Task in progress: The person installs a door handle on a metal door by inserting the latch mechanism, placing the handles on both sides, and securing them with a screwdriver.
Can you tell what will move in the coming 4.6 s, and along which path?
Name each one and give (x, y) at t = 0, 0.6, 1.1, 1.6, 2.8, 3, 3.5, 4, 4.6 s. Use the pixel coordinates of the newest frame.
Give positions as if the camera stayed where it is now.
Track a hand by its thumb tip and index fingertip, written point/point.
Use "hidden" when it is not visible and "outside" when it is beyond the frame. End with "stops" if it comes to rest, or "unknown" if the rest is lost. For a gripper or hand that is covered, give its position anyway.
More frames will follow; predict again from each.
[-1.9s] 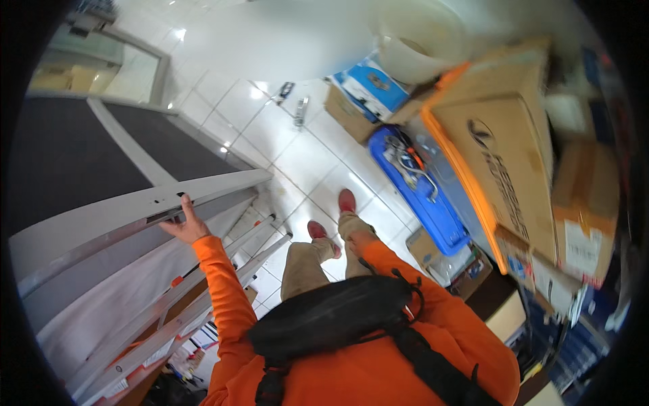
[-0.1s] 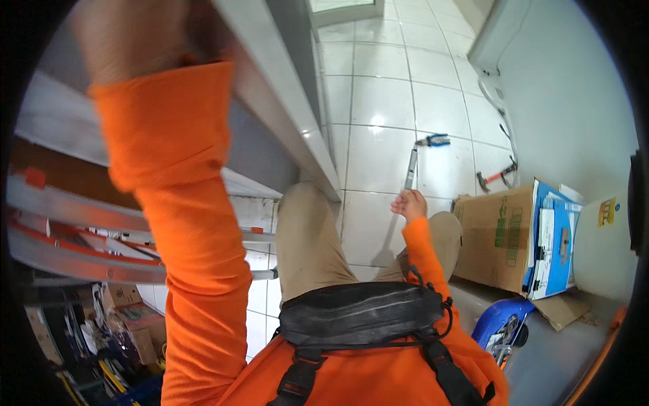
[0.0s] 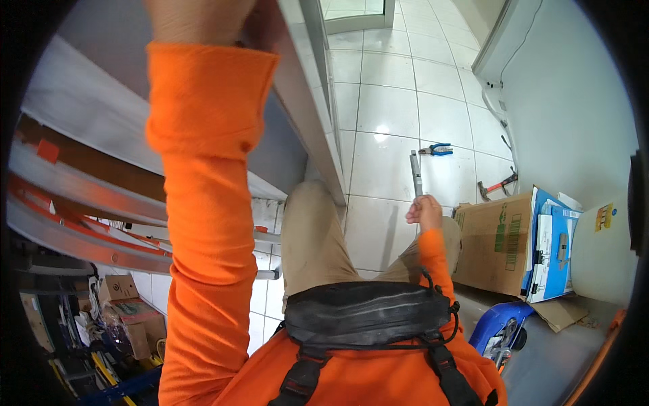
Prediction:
grey metal door with dark panels: hidden (334, 85) outside outside (306, 57) (309, 68) (304, 69) (303, 76) (319, 83)
metal mortise latch mechanism: (416, 175) (421, 162) (416, 132) (344, 19) outside outside outside outside outside
right hand: (419, 199)/(415, 201) (474, 182)/(468, 201) (483, 134)/(482, 169) (325, 151)/(330, 83) outside outside (293, 26)/outside (287, 29)/outside (315, 30)/(336, 3)

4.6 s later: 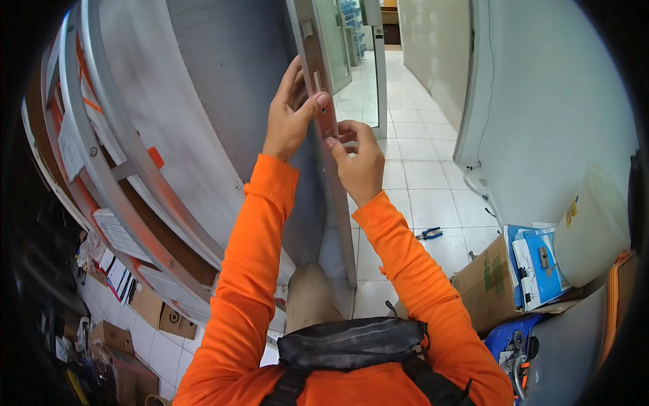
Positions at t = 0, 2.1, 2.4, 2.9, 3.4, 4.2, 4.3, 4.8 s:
grey metal door with dark panels: (333, 173) (319, 162) (300, 140) (308, 137) (294, 122) (300, 136) (301, 133) (302, 130)
metal mortise latch mechanism: (316, 73) hidden (255, 101) (270, 66) (251, 74) (262, 77) stops
steel lever handle with spindle: hidden (558, 374) (546, 269) (414, 54) (396, 63) (354, 60) (353, 57) (347, 47)
left hand: (329, 96)/(300, 59) (290, 100)/(274, 99) (293, 102)/(277, 95) (297, 76)/(247, 52) (285, 81)/(247, 60) (283, 99)/(248, 72) (299, 95)/(253, 65) (298, 95)/(255, 64)
right hand: (331, 141)/(341, 126) (555, 369)/(563, 360) (563, 265)/(552, 268) (401, 53)/(397, 45) (395, 66)/(385, 69) (342, 64)/(345, 61) (341, 65)/(345, 59) (336, 55)/(340, 49)

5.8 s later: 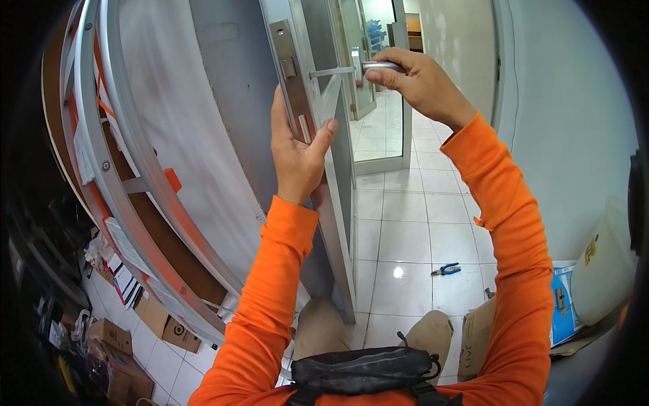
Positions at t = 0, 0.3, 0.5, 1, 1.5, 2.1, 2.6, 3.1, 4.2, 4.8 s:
grey metal door with dark panels: (337, 162) (327, 167) (318, 167) (317, 173) (313, 170) (315, 181) (345, 136) (392, 110) (390, 106) (415, 178)
metal mortise latch mechanism: (297, 101) (287, 103) (279, 106) (281, 116) (270, 107) (285, 105) (399, 79) (484, 78) (481, 89) (471, 124)
steel lever handle with spindle: (380, 67) (369, 70) (358, 72) (357, 75) (350, 73) (362, 74) (436, 67) hidden (508, 63) (511, 102)
left hand: (333, 123)/(291, 89) (325, 123)/(280, 90) (310, 118)/(264, 88) (269, 78)/(256, 66) (297, 100)/(261, 81) (312, 127)/(272, 94) (401, 136)/(355, 90) (480, 136)/(440, 86) (478, 127)/(445, 88) (470, 58)/(476, 37)
right hand: (370, 78)/(369, 67) (357, 81)/(359, 71) (348, 85)/(352, 70) (346, 84)/(353, 80) (336, 87)/(340, 80) (348, 89)/(349, 72) (426, 78)/(422, 67) (492, 85)/(490, 82) (486, 68)/(495, 78) (501, 109)/(504, 110)

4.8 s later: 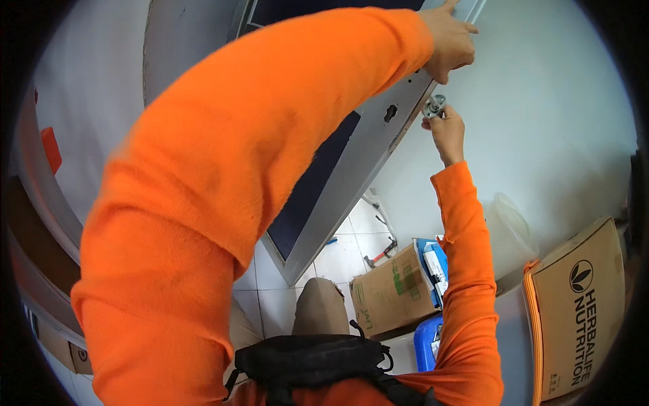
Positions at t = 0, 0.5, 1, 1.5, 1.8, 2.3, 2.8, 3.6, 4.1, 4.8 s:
grey metal door with dark panels: (340, 157) (366, 165) (349, 160) (310, 121) (301, 142) (281, 100) (277, 70) (266, 37) (282, 45) (276, 92)
metal mortise latch mechanism: (411, 120) (423, 126) (388, 105) (345, 85) (246, 64) (143, 39) (105, 39) (74, 70) (94, 56) (328, 65)
steel lever handle with spindle: (436, 107) (444, 97) (442, 91) (399, 66) (370, 63) (337, 61) (353, 55) (304, 60) (314, 47) (306, 32)
left hand: (438, 69)/(449, 55) (438, 72)/(446, 71) (432, 73)/(437, 65) (402, 55)/(412, 34) (331, 23)/outside (233, 1)/outside outside (215, 4)/outside (234, 8)/outside (239, 16)/outside
right hand: (425, 110)/(425, 110) (436, 96)/(433, 88) (434, 91)/(433, 83) (394, 80)/(403, 73) (356, 75)/(364, 63) (321, 72)/(333, 65) (340, 66)/(350, 59) (291, 77)/(302, 60) (303, 65)/(310, 49) (286, 74)/(325, 22)

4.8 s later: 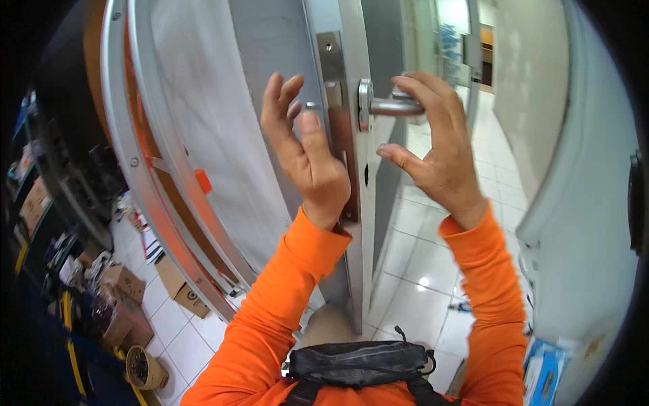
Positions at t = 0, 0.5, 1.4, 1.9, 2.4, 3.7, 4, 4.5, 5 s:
grey metal door with dark panels: (370, 167) (446, 200) hidden hidden (399, 204) (356, 166) (349, 163) (335, 175) (385, 202)
metal mortise latch mechanism: (340, 127) (340, 127) (340, 127) (340, 127) hidden (358, 133) (352, 131) (328, 132) (327, 176)
steel lever handle with spindle: (393, 106) (510, 118) hidden hidden hidden (399, 111) stops
long silver screw: hidden hidden hidden hidden hidden (397, 129) (380, 125) (343, 123) hidden
left hand: (309, 113)/(282, 77) (437, 95)/(449, 103) unknown
right hand: (389, 147)/(403, 93) (514, 124)/(493, 112) outside/(410, 404) outside outside (410, 138)/(411, 129) (394, 131)/(396, 120) (360, 130)/(360, 122) (424, 346)/(423, 340)

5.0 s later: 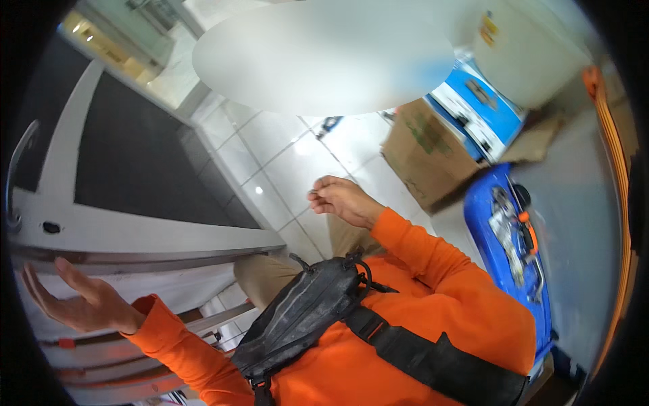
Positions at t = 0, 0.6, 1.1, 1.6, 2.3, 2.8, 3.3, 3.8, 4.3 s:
steel lever handle with spindle: hidden hidden hidden hidden hidden hidden hidden (41, 113) (65, 56)
steel lever handle without spindle: (540, 274) (540, 274) (540, 274) (534, 272) (546, 204) (143, 264) (86, 312) (45, 231) (32, 176)
left hand: (54, 252)/(32, 263) (135, 190)/(129, 181) (142, 180)/(146, 172) (144, 177)/(150, 172) (142, 198)/(143, 186) (213, 341)/(194, 317) (73, 338)/(59, 302) (27, 257)/(30, 219) unknown
right hand: (321, 191)/(316, 189) (466, 207)/(471, 204) (564, 231)/(564, 227) (537, 293)/(543, 292) (564, 225)/(571, 227) (146, 241)/(118, 241) unknown

